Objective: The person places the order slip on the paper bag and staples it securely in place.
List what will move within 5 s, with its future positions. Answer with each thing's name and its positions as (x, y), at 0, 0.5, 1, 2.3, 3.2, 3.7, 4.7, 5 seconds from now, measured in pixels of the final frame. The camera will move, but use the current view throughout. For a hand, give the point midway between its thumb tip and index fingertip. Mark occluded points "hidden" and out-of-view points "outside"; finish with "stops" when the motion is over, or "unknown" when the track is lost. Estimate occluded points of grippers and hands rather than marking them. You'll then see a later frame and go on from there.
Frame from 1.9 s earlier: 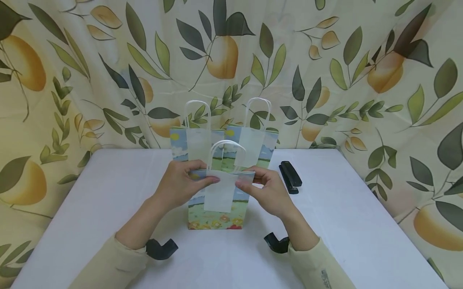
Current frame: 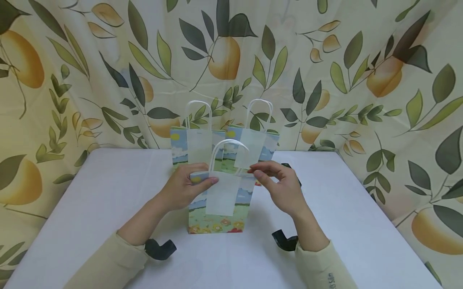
black stapler: (291, 172) (291, 172) (287, 180) (283, 178) (280, 165) (284, 156) (285, 150) (283, 154)
right hand: (261, 171) (287, 157) (301, 168) (296, 176) (290, 163) (295, 156) (289, 153) (287, 157)

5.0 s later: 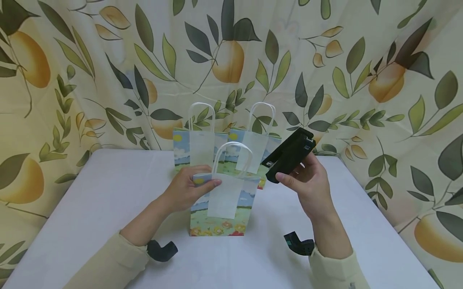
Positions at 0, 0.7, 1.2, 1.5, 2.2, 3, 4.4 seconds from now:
black stapler: (289, 155) (272, 174) (257, 179) (252, 178) (241, 170) (237, 166) (237, 165)
right hand: (290, 160) (270, 182) (253, 181) (250, 180) (251, 164) (249, 164) (239, 173)

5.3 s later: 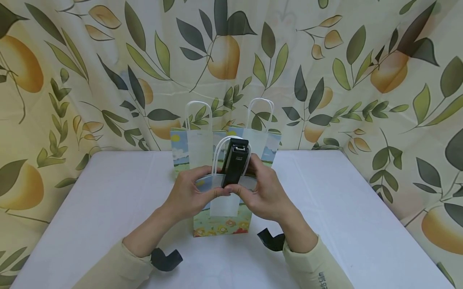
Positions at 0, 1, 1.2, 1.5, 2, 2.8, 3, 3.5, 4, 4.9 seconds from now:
black stapler: (236, 163) (234, 162) (234, 163) (236, 163) (234, 162) (233, 162) (233, 161) (233, 162) (234, 166) (253, 161)
right hand: (238, 172) (237, 172) (236, 173) (236, 173) (236, 173) (236, 172) (236, 173) (236, 173) (236, 174) (254, 168)

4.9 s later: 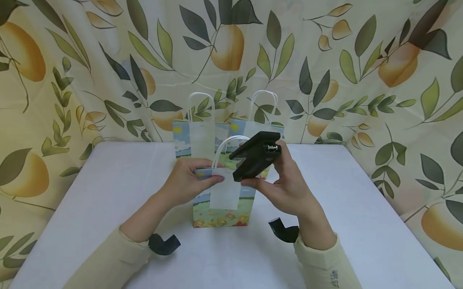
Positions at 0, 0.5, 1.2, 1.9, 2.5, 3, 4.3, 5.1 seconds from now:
black stapler: (256, 156) (284, 144) (303, 126) (298, 135) (293, 148) (291, 156) (291, 170) (291, 170)
right hand: (256, 163) (283, 151) (304, 131) (309, 134) (302, 147) (300, 154) (300, 165) (306, 165)

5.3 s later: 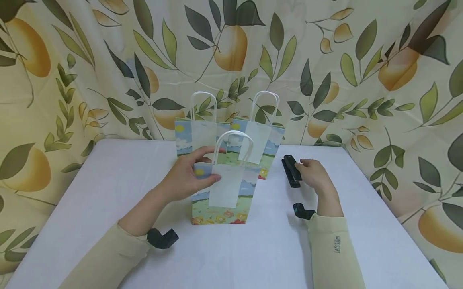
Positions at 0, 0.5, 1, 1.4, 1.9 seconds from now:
left hand: (229, 165) (217, 178) (212, 198) (212, 204) (211, 198)
right hand: (307, 162) (289, 162) (257, 198) (251, 205) (253, 201)

